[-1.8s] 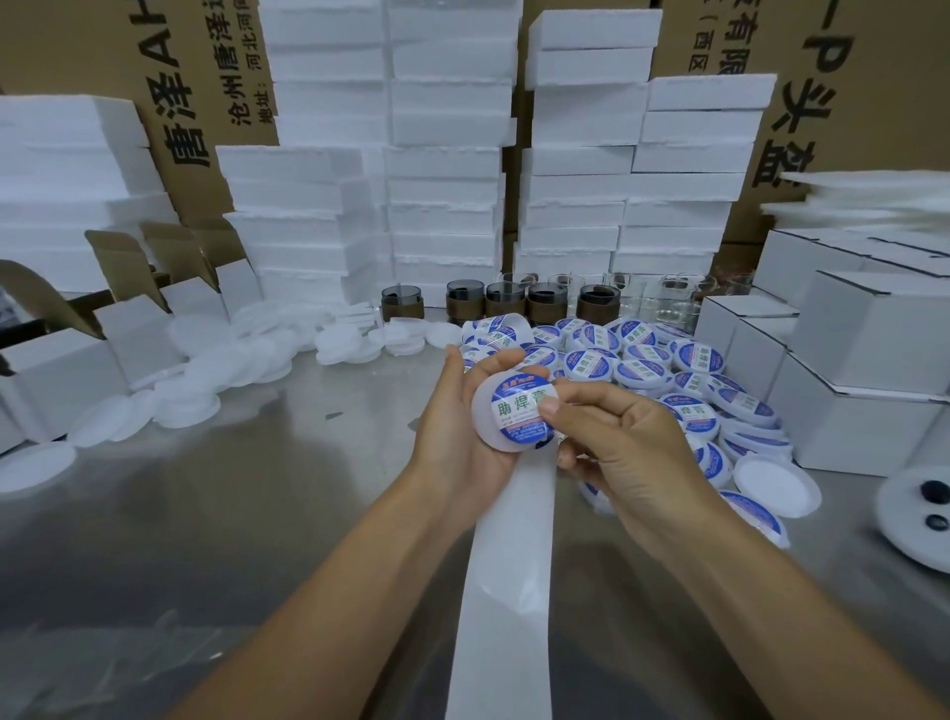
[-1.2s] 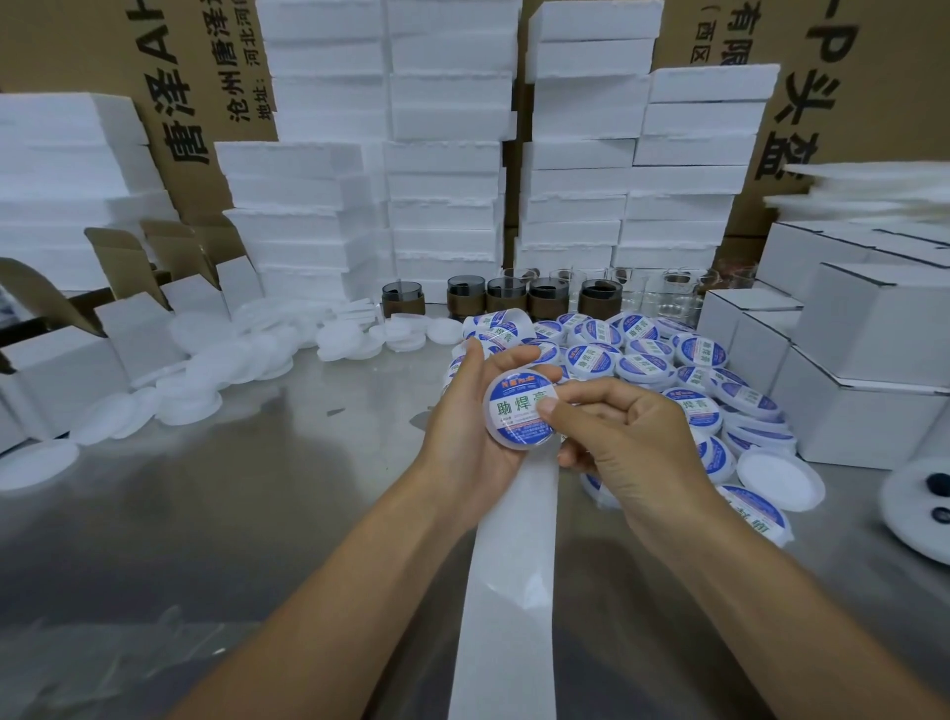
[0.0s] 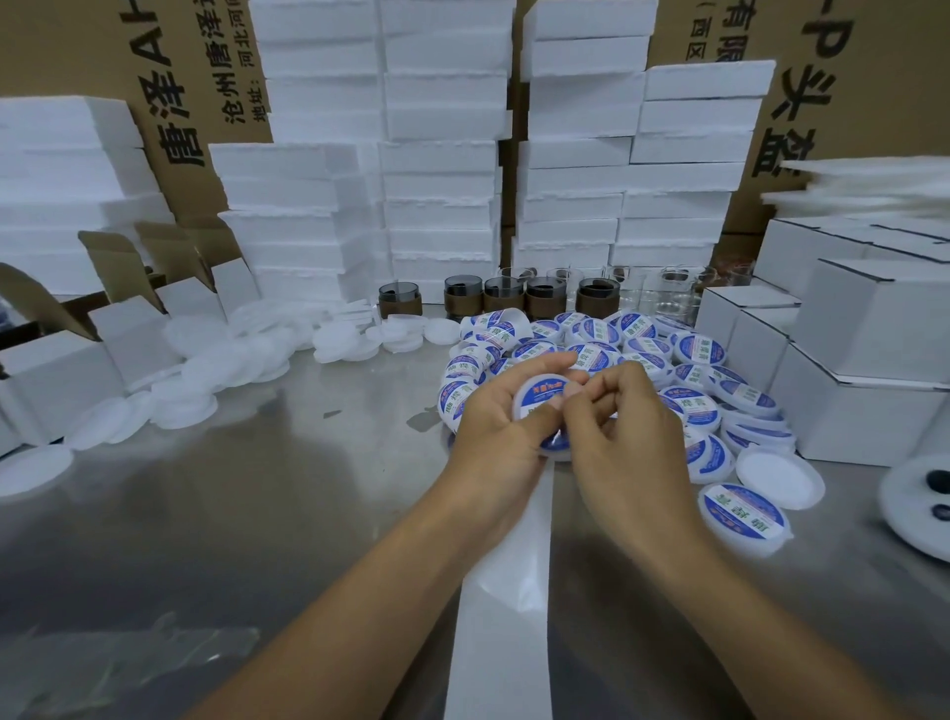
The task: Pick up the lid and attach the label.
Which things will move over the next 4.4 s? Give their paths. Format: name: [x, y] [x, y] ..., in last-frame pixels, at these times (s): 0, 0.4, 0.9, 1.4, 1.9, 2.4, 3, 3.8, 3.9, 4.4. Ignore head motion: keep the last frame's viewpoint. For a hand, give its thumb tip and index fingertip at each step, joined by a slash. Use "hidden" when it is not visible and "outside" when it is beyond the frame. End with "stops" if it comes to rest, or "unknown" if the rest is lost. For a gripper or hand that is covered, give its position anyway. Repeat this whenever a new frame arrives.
white round plastic lid: [545, 411] [545, 415] [569, 388] [561, 382] [553, 379] [642, 395] [618, 403] hidden hidden hidden
round blue and white label: [545, 408] [546, 415] [569, 388] [561, 382] [553, 379] [642, 394] [618, 402] hidden hidden hidden
white round plastic lid: hidden hidden hidden hidden hidden hidden hidden [516, 375] [517, 390] [497, 400]
left hand: [576, 400]/[583, 361] [538, 366]/[569, 363] [553, 390]/[562, 373] [549, 381]/[550, 357] [542, 389]/[533, 356] [386, 350]/[387, 341] [349, 326]/[316, 324] [510, 355]/[528, 327] [517, 365]/[534, 339] [510, 363]/[519, 355]
right hand: [569, 383]/[578, 400] [567, 381]/[589, 405] [589, 353]/[576, 373] [579, 367]/[576, 366] [562, 388]/[571, 356] [654, 393]/[676, 376] [614, 406]/[653, 373] [567, 360]/[542, 357] [559, 367]/[541, 363] [543, 381]/[535, 382]

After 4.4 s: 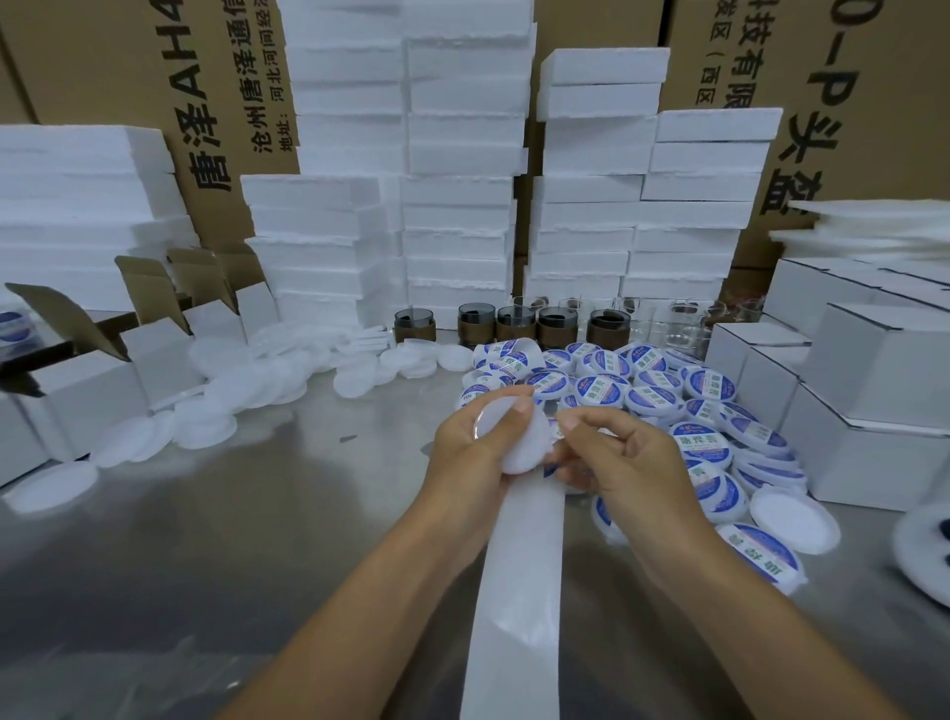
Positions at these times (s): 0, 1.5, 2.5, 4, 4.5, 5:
white round plastic lid: [514, 434] [500, 451] [471, 432] [525, 445] [531, 448] [549, 450]
round blue and white label: hidden [553, 462] [592, 420] [527, 443] [531, 447] [550, 449]
left hand: [527, 398]/[536, 390] [543, 439]/[552, 432] [518, 408]/[516, 431] [484, 375]/[550, 405] [536, 450]/[565, 407] [565, 454]/[585, 410]
right hand: [559, 417]/[551, 417] [554, 451]/[558, 426] [630, 375]/[607, 425] [537, 439]/[550, 446] [541, 439]/[555, 448] [559, 424]/[574, 448]

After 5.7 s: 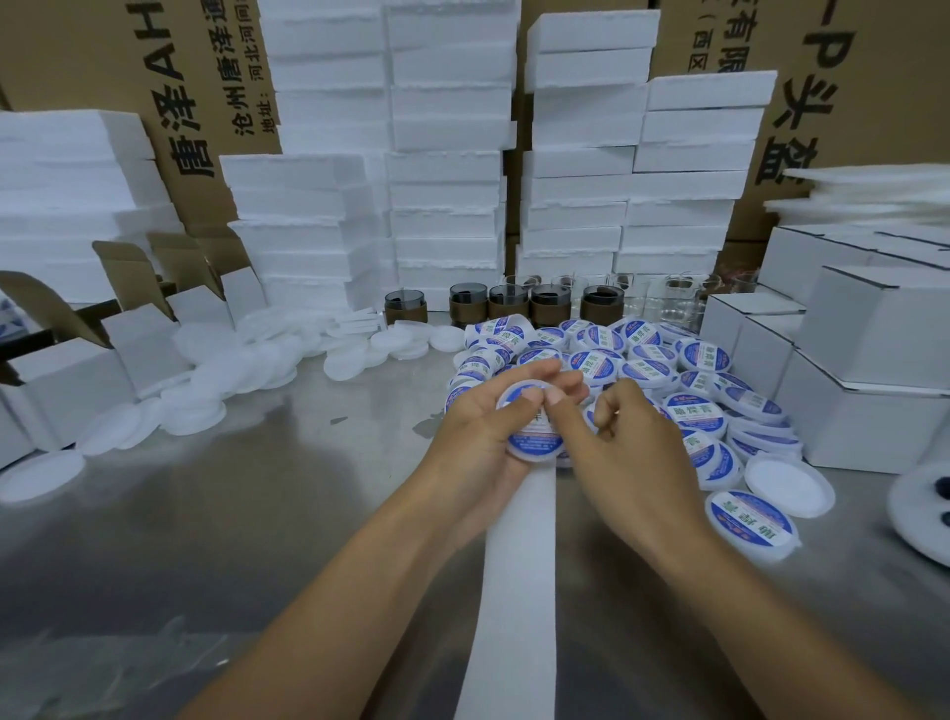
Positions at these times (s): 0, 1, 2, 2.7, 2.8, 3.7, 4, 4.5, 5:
white round plastic lid: [531, 420] [552, 393] [539, 380] [628, 401] stops
round blue and white label: [531, 420] [552, 393] [539, 380] [628, 399] stops
white round plastic lid: hidden hidden hidden hidden hidden [403, 341] [498, 377] [494, 392] [441, 385]
long white label backing strip: [517, 582] [517, 582] [517, 582] [517, 582] [517, 582] [517, 582] [517, 582] [505, 563] [504, 578]
left hand: [545, 392]/[566, 365] [550, 400]/[552, 373] [536, 394]/[529, 356] [413, 358]/[416, 340] [381, 356]/[384, 340] [408, 337]/[407, 327] [503, 370]/[514, 339] [500, 356]/[526, 355] [447, 352]/[461, 337]
right hand: [548, 386]/[588, 422] [570, 369]/[565, 384] [548, 388]/[560, 356] [658, 398]/[691, 368] [655, 393]/[694, 359] [602, 421]/[620, 386] [571, 395]/[568, 382] [538, 392]/[541, 385] [497, 423]/[472, 447]

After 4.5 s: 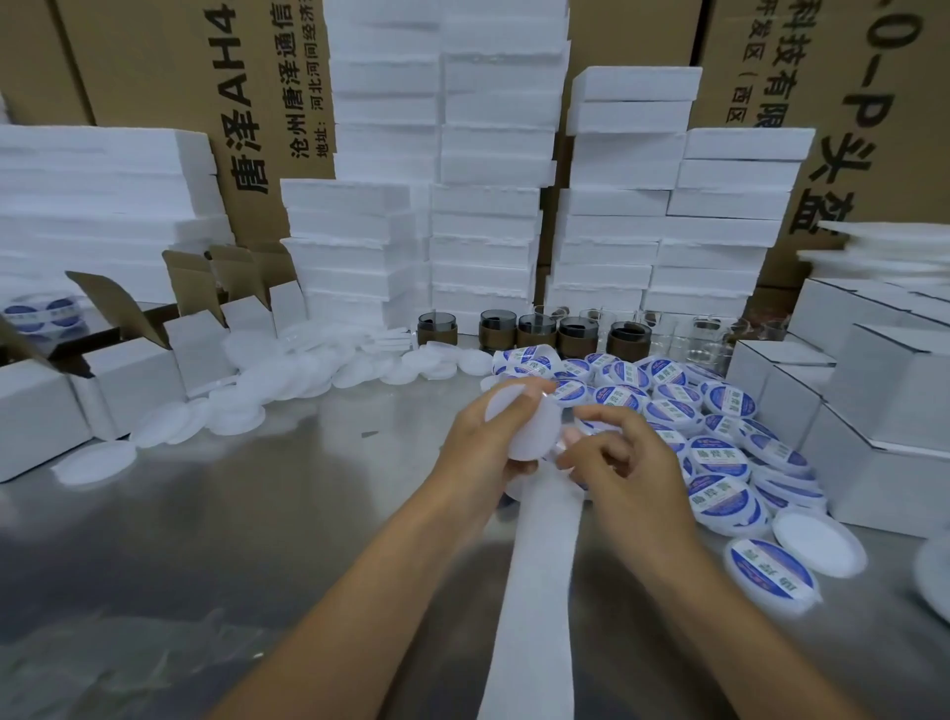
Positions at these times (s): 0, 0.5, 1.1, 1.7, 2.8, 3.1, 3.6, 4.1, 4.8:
white round plastic lid: [525, 422] [473, 410] [464, 411] [496, 420] [505, 426] [507, 427] [522, 470] [517, 482] [503, 459]
round blue and white label: hidden hidden [545, 434] [536, 452] [550, 456] [554, 457] [570, 459] [568, 466] [551, 481]
long white label backing strip: [539, 586] [536, 603] [597, 603] [546, 579] [524, 578] [519, 578] [549, 599] [554, 601] [532, 602]
left hand: [533, 387]/[559, 389] [481, 379]/[496, 366] [476, 384]/[485, 366] [539, 407]/[545, 413] unknown
right hand: [567, 425]/[571, 418] [527, 452]/[500, 473] [530, 436]/[572, 469] [532, 436]/[506, 448] unknown

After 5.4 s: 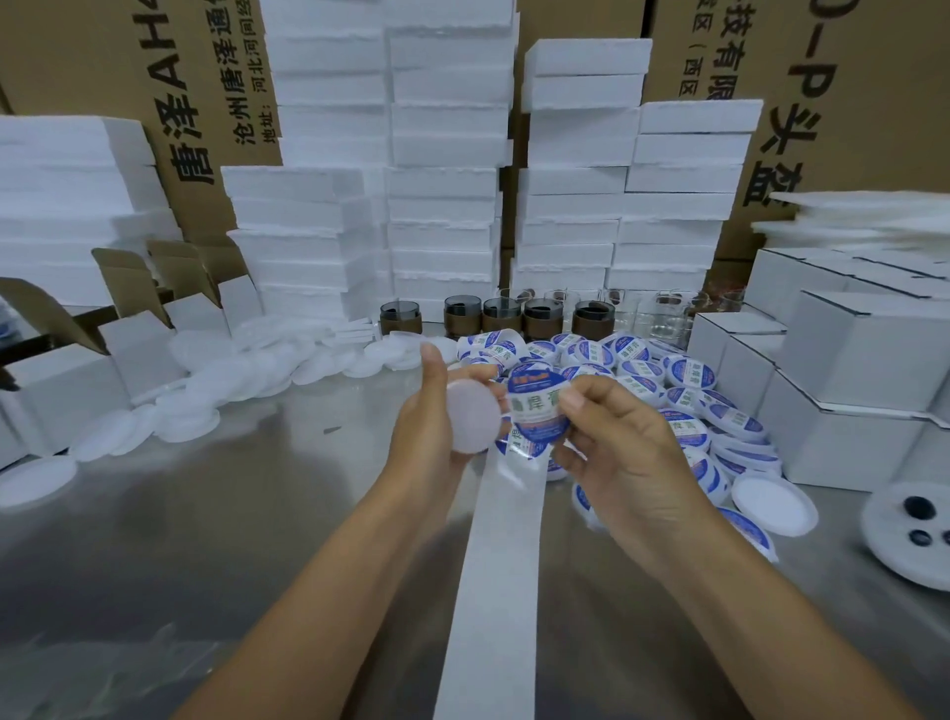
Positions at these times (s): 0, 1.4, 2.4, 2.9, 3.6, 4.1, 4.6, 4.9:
white round plastic lid: [469, 416] [521, 437] [528, 443] [522, 441] [548, 416] [532, 408] [619, 400] [609, 425]
round blue and white label: [537, 404] [523, 436] [529, 443] [522, 441] [548, 414] [532, 406] [619, 399] [608, 424]
left hand: [433, 340]/[506, 376] [489, 367]/[563, 395] [545, 414]/[569, 394] [529, 396]/[567, 387] [557, 416]/[559, 407] [539, 416]/[541, 396] [510, 408]/[515, 396] [432, 392]/[437, 378]
right hand: [562, 403]/[561, 396] [529, 421]/[540, 423] [536, 421]/[549, 429] [537, 408]/[541, 440] [557, 401]/[555, 408] [547, 412]/[548, 375] [639, 399]/[633, 354] [653, 406]/[679, 380]

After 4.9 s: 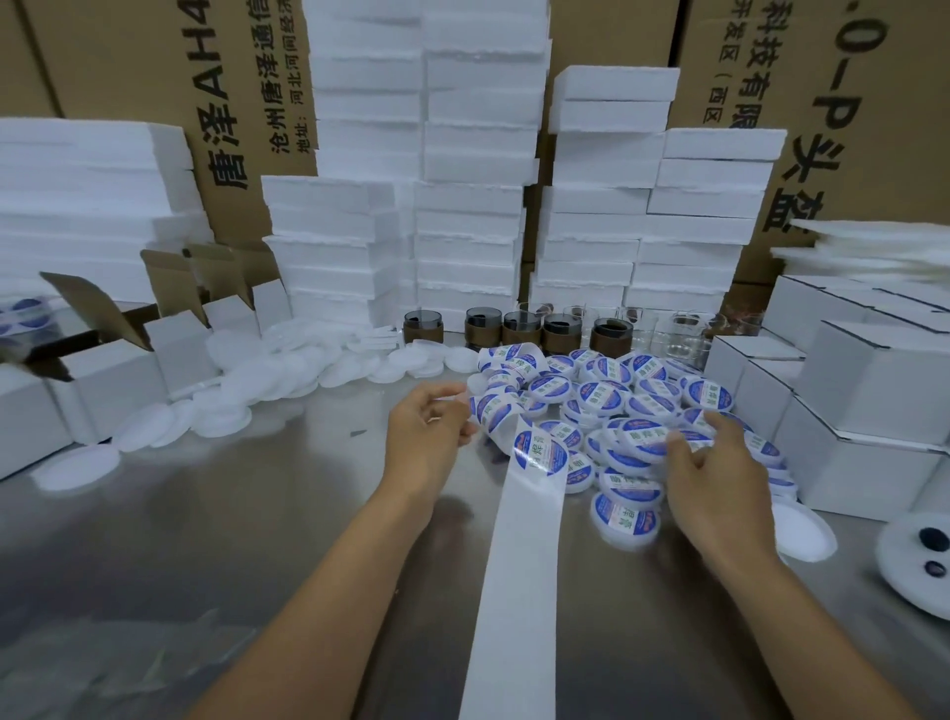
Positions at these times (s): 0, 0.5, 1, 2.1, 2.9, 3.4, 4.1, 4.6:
white round plastic lid: hidden hidden hidden [486, 434] [460, 455] [476, 455] [486, 455] [475, 454]
round blue and white label: [540, 451] [540, 451] [540, 451] [540, 451] [517, 444] [525, 460] [532, 466] [532, 469]
long white label backing strip: [518, 586] [518, 586] [518, 586] [518, 586] [519, 586] [505, 594] stops
left hand: [459, 402]/[465, 389] [347, 377]/[340, 360] [359, 369]/[358, 380] [499, 400]/[512, 397] [475, 431]/[483, 422] [515, 435]/[516, 431] [525, 425]/[537, 433] [514, 425]/[520, 426]
right hand: [673, 426]/[699, 402] [603, 416]/[614, 369] [600, 465]/[610, 432] [560, 435]/[552, 422] [530, 454]/[525, 412] [557, 432]/[556, 457] [537, 462]/[548, 441] [557, 458]/[551, 461]

